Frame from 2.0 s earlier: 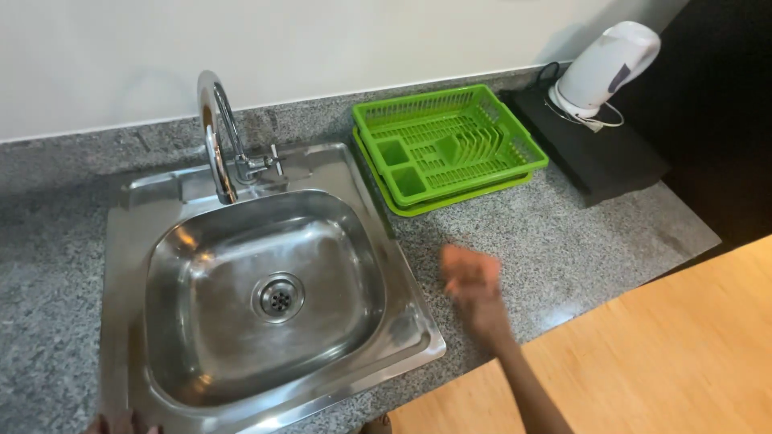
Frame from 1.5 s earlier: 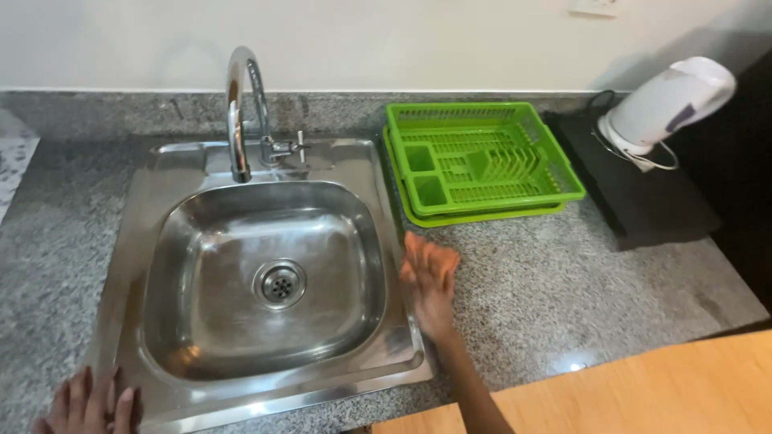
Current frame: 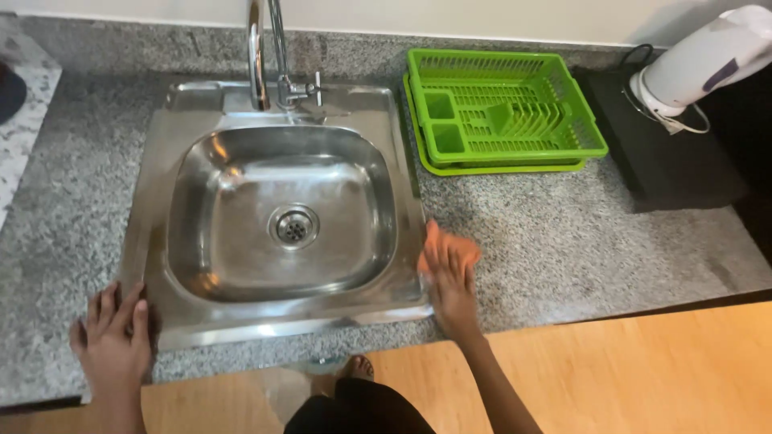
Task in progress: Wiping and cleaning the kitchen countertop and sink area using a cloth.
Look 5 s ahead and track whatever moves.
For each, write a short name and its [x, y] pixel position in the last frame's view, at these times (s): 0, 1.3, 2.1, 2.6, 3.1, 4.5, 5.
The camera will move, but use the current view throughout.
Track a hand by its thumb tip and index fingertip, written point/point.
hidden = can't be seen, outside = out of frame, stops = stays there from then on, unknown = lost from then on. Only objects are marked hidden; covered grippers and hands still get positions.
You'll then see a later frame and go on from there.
orange cleaning cloth: [449, 253] [431, 278] [431, 285] [424, 228] [494, 241] [603, 229] [625, 262]
left hand: [144, 305]/[140, 284] [168, 310]/[132, 294] [174, 312]/[137, 296] [175, 312]/[137, 298] [179, 307]/[142, 292] [461, 279]/[441, 261] [442, 285]/[423, 270]
right hand: [432, 278]/[433, 247] [429, 293]/[427, 269] [423, 315]/[413, 285] [413, 257]/[409, 227] [471, 266]/[474, 239] [575, 227]/[599, 211] [597, 265]/[604, 239]

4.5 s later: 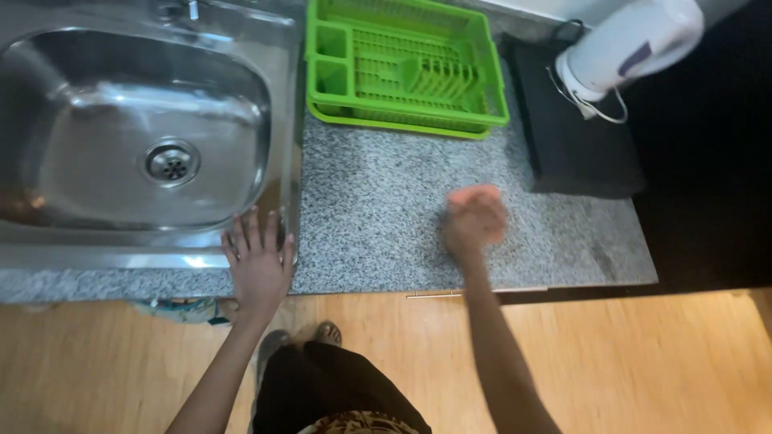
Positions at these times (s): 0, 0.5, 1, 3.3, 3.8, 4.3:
orange cleaning cloth: [476, 211] [481, 245] [353, 245] [370, 203] [399, 219] [345, 196]
left hand: [290, 236]/[272, 214] [270, 240]/[249, 220] [258, 229]/[238, 215] [249, 228]/[233, 213] stops
right hand: [449, 205]/[477, 193] [455, 245]/[467, 220] [330, 267]/[332, 227] [399, 192]/[380, 193] [386, 230]/[380, 202] [324, 218]/[324, 189]

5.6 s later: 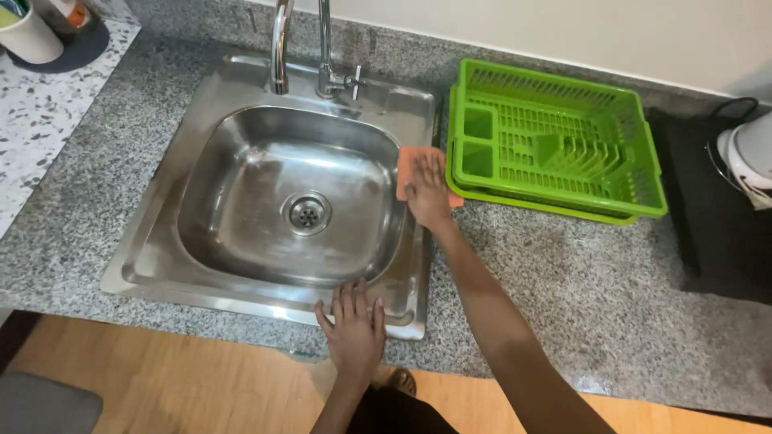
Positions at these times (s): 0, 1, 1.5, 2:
orange cleaning cloth: [427, 175] [588, 338] [619, 294] [587, 250]
green plastic dish rack with tray: [552, 141] [552, 141] [552, 141] [566, 155]
left hand: [379, 301]/[361, 278] [438, 244]/[421, 240] [438, 197]/[434, 194] [453, 217]/[446, 210]
right hand: [407, 183]/[412, 157] [576, 339]/[577, 317] [634, 285]/[627, 291] [573, 227]/[581, 227]

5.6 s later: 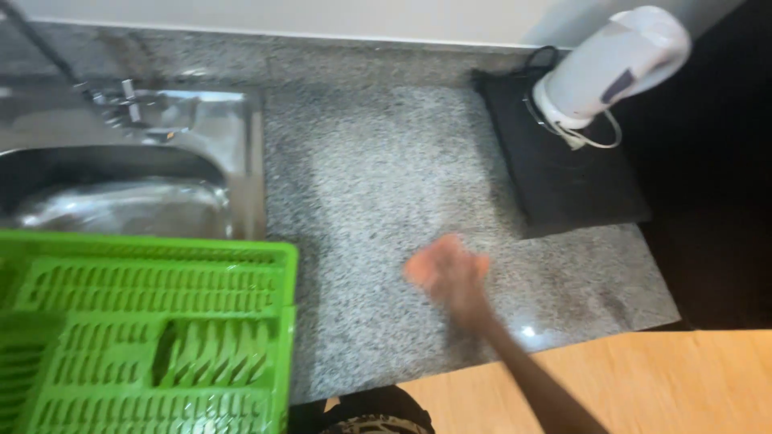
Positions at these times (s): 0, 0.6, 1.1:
orange cleaning cloth: [444, 264] [394, 273] [393, 244]
right hand: [454, 266]/[437, 247] [407, 239]/[394, 244] [366, 262]/[373, 229]

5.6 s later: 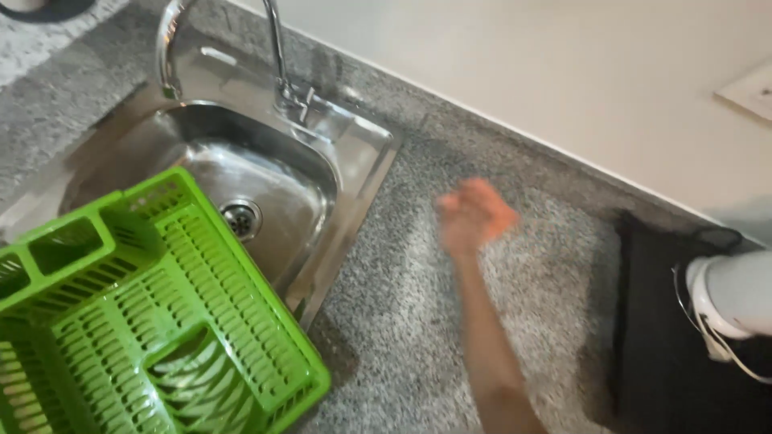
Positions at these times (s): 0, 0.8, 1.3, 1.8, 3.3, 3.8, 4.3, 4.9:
orange cleaning cloth: [480, 210] [418, 194] [508, 335] [583, 390] [568, 233] [574, 266] [456, 301] [500, 273]
right hand: [478, 219]/[475, 202] [395, 202]/[394, 186] [496, 337]/[492, 317] [548, 374]/[579, 356] [588, 236]/[553, 229] [569, 266]/[563, 261] [435, 315]/[442, 283] [525, 286]/[506, 267]

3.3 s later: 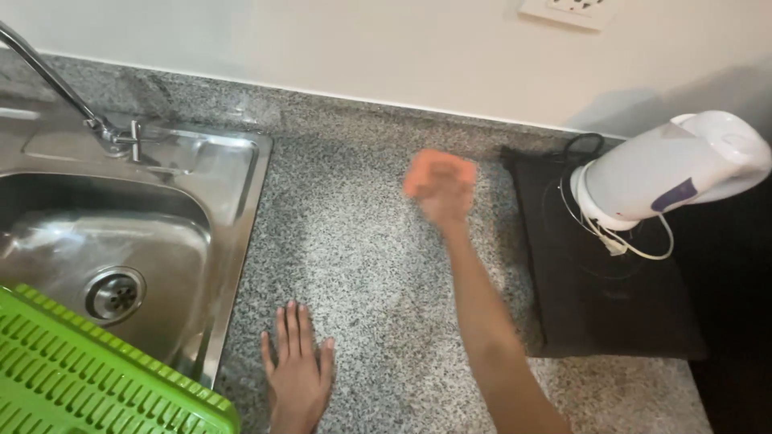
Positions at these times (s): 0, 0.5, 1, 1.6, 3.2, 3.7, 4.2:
orange cleaning cloth: [439, 176] [464, 205] [363, 278] [401, 235] [344, 232] [386, 333] [434, 271]
left hand: [329, 340]/[302, 304] [326, 340]/[298, 305] [330, 333]/[304, 300] [331, 333]/[306, 302] [374, 236]/[353, 213] [393, 339]/[405, 304] [444, 280]/[443, 249]
right hand: [456, 173]/[426, 176] [459, 206]/[455, 202] [344, 300]/[345, 266] [428, 238]/[404, 227] [489, 357]/[502, 328] [494, 353]/[510, 322] [487, 347]/[503, 317]

